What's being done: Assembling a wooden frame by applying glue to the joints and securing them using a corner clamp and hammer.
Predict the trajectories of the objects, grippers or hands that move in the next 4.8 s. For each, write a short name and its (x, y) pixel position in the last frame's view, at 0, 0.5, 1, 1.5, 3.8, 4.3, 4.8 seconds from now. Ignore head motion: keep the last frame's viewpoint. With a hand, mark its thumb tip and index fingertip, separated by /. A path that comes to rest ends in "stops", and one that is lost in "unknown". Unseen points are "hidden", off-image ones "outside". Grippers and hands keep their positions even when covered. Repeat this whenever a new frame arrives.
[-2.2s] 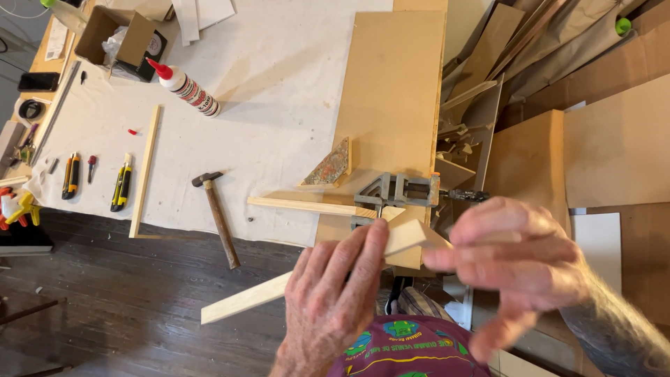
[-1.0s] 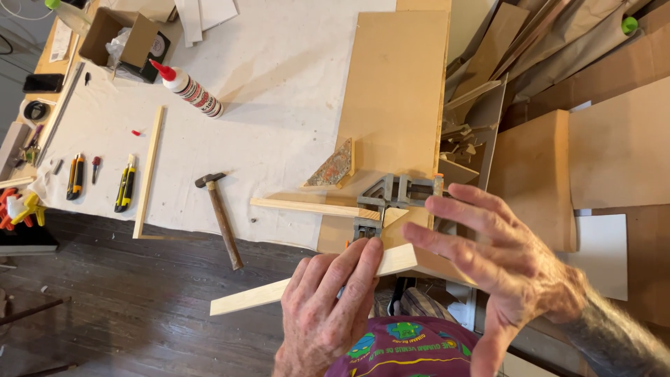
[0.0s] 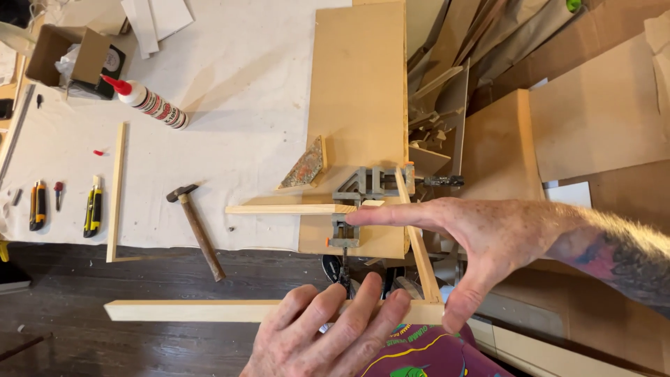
L-shaped wooden frame half: (262, 311) (252, 282) (250, 286) (246, 289) (154, 184) stops
yellow and black utility knife: (92, 208) (92, 208) (92, 208) (92, 208) (92, 208) (75, 207) (331, 259)
left hand: (388, 309)/(401, 291) (342, 289)/(355, 265) (331, 290)/(339, 262) (324, 292)/(331, 261) (115, 257)/(114, 255) (89, 221)/(63, 219) (327, 280)/(322, 253)
right hand: (450, 329)/(356, 219) (440, 354)/(399, 276) (469, 372)/(389, 263) (461, 372)/(377, 283) unknown

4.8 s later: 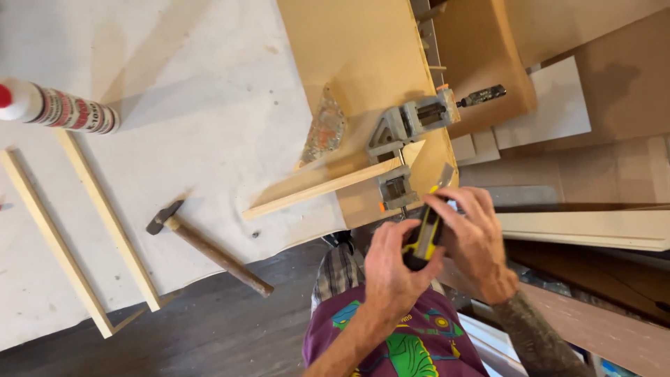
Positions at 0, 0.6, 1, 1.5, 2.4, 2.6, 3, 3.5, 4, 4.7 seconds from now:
yellow and black utility knife: (428, 227) (448, 176) (441, 174) (436, 174) (439, 177) (473, 160) (453, 178) (337, 215) (69, 321) (27, 315)
left hand: (438, 252)/(417, 225) (388, 178)/(375, 162) (388, 178)/(374, 163) (388, 176)/(374, 162) (388, 178)/(374, 162) (389, 180)/(374, 162) (401, 190)/(395, 186) (196, 296)/(231, 304) outside (95, 296)/(63, 298)
right hand: (432, 215)/(427, 197) (424, 164)/(427, 151) (419, 164)/(420, 151) (423, 176)/(415, 155) (422, 171)/(414, 153) (435, 163)/(436, 152) (426, 190)/(418, 176) (327, 221)/(312, 221) (87, 342)/(87, 310) (24, 197)/(18, 176)

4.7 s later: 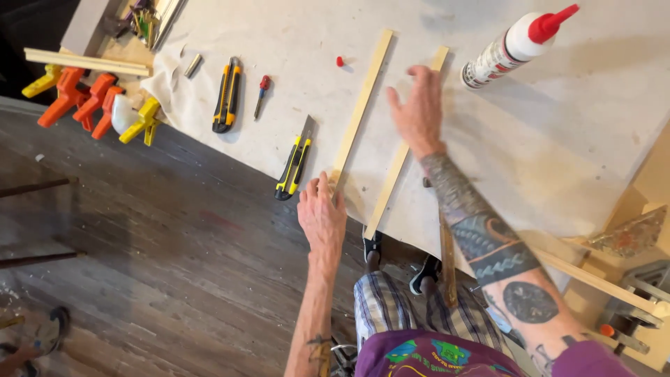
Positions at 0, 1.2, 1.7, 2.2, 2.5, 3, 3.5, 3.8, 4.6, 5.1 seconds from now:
L-shaped wooden frame half: (402, 152) (410, 319) (450, 325) (463, 318) (478, 310) (554, 259) (426, 357) (406, 340) (412, 331) (480, 331)
L-shaped wooden frame half: (359, 109) outside outside (533, 368) (512, 309) (569, 273) (474, 352) (459, 331) (602, 330) (607, 370)
left hand: (341, 193)/(322, 174) outside outside outside outside (563, 328)/(578, 291) (544, 306)/(570, 277) (536, 290)/(561, 259) (526, 326)/(550, 295) (653, 363)/outside
right hand: (389, 88)/(408, 72) (441, 313)/(434, 295) (533, 318)/(518, 295) (557, 308)/(538, 289) (577, 290)/(565, 275) (584, 295)/(575, 285) (627, 294)/(613, 281) (617, 273)/(604, 268) outside outside

